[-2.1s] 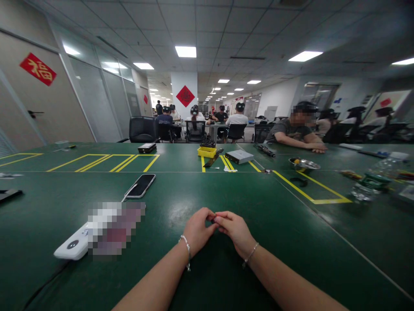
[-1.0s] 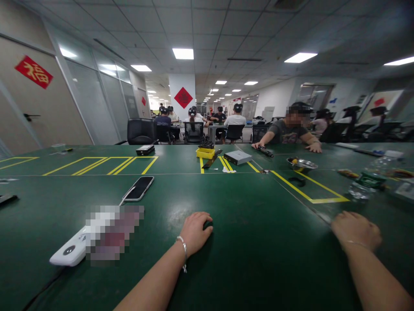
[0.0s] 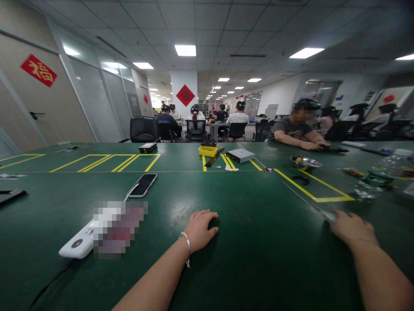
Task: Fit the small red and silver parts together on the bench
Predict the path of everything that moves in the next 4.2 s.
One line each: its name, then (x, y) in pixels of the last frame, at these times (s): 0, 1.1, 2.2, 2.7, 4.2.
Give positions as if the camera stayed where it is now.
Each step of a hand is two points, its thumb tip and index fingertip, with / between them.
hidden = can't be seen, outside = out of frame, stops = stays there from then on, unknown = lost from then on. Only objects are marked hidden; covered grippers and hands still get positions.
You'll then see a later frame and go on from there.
small silver metal part: (329, 216) hidden (212, 219) (212, 218) (212, 215)
left hand: (217, 230)/(219, 216) (220, 225)/(219, 221) (215, 223)/(217, 216) (217, 223)/(216, 217) (214, 217)/(216, 210)
right hand: (335, 217)/(330, 212) (237, 219)/(229, 217) unknown

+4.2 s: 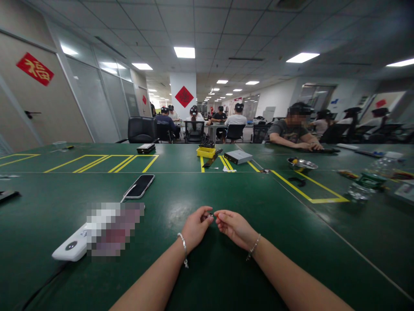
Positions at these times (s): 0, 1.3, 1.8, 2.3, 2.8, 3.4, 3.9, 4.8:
left hand: (211, 218)/(213, 211) (212, 226)/(209, 222) (211, 219)/(213, 213) (212, 220)/(213, 217) (212, 224)/(210, 219) (208, 220)/(211, 212) (212, 224)/(215, 217) (209, 219)/(209, 211)

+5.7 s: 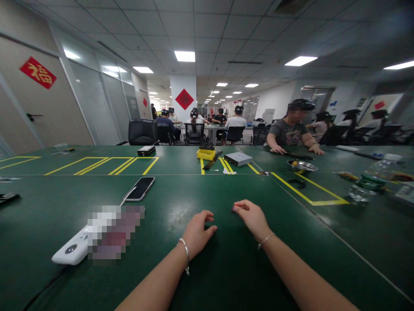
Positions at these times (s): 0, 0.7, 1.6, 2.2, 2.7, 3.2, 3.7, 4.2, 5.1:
small silver metal part: hidden hidden (345, 229) (317, 215) (293, 203) hidden hidden hidden (212, 223)
small red cap: hidden hidden (331, 228) (331, 228) (331, 228) (331, 228) hidden hidden (218, 229)
left hand: (214, 228)/(214, 218) (213, 230)/(214, 225) (217, 235)/(217, 217) (217, 235)/(218, 220) (217, 232)/(218, 221) (219, 230)/(218, 234) (213, 222)/(215, 220) (215, 224)/(215, 223) (211, 218)/(216, 221)
right hand: (237, 208)/(236, 206) (347, 230)/(348, 232) (287, 208)/(286, 200) unknown

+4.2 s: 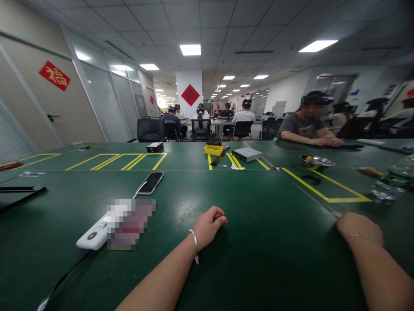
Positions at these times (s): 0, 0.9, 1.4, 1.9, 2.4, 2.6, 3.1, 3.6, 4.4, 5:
small red cap: hidden (231, 222) (238, 220) (239, 219) (238, 216) (238, 211) (236, 212) (232, 215) (235, 215) (225, 217)
left hand: (225, 218)/(224, 217) (221, 212)/(225, 215) (220, 211)/(225, 215) (226, 225)/(226, 219) (223, 221)/(223, 215) (223, 216)/(226, 215) (226, 224)/(225, 219) (225, 223)/(222, 217) (223, 224)/(222, 219) (222, 223)/(219, 217)
right hand: (344, 224)/(343, 223) (230, 219)/(227, 219) (236, 218)/(232, 217) (235, 219)/(230, 217) (235, 217)/(232, 215) (237, 215)/(236, 209) (238, 211)/(234, 209) (235, 213)/(233, 211) (232, 217)/(230, 213) (228, 221)/(221, 217)

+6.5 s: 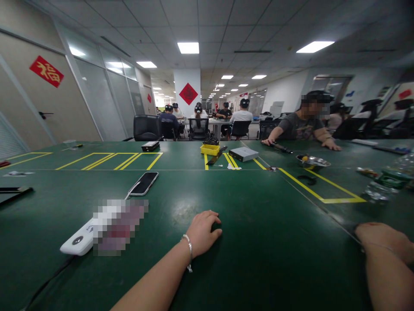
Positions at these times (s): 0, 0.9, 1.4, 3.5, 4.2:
left hand: (220, 232)/(222, 224) (221, 232)/(222, 216) (220, 233)/(223, 219) (215, 221)/(216, 214) (215, 214)/(216, 211)
right hand: (360, 220)/(359, 219) (324, 210)/(320, 200) unknown

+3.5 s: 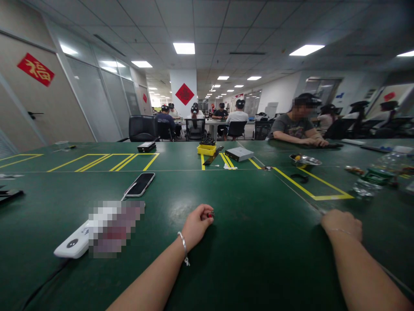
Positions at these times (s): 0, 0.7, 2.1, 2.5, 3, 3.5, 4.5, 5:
small silver metal part: hidden (211, 209) (212, 210) (211, 211) (211, 211) (298, 195) (342, 220) hidden
small red cap: hidden hidden (215, 210) (213, 210) (214, 209) (304, 194) (349, 222) hidden
left hand: (212, 220)/(213, 212) (212, 213)/(213, 210) (211, 212)/(213, 220) (208, 209)/(211, 218) (211, 211)/(212, 220) (213, 212)/(214, 213) (217, 222)/(214, 204) (217, 220)/(215, 205)
right hand: (327, 214)/(327, 218) (230, 199)/(229, 199) (216, 208)/(216, 209) (219, 205)/(211, 207) (214, 214)/(213, 211) (299, 195)/(298, 194) (229, 217)/(226, 202) unknown

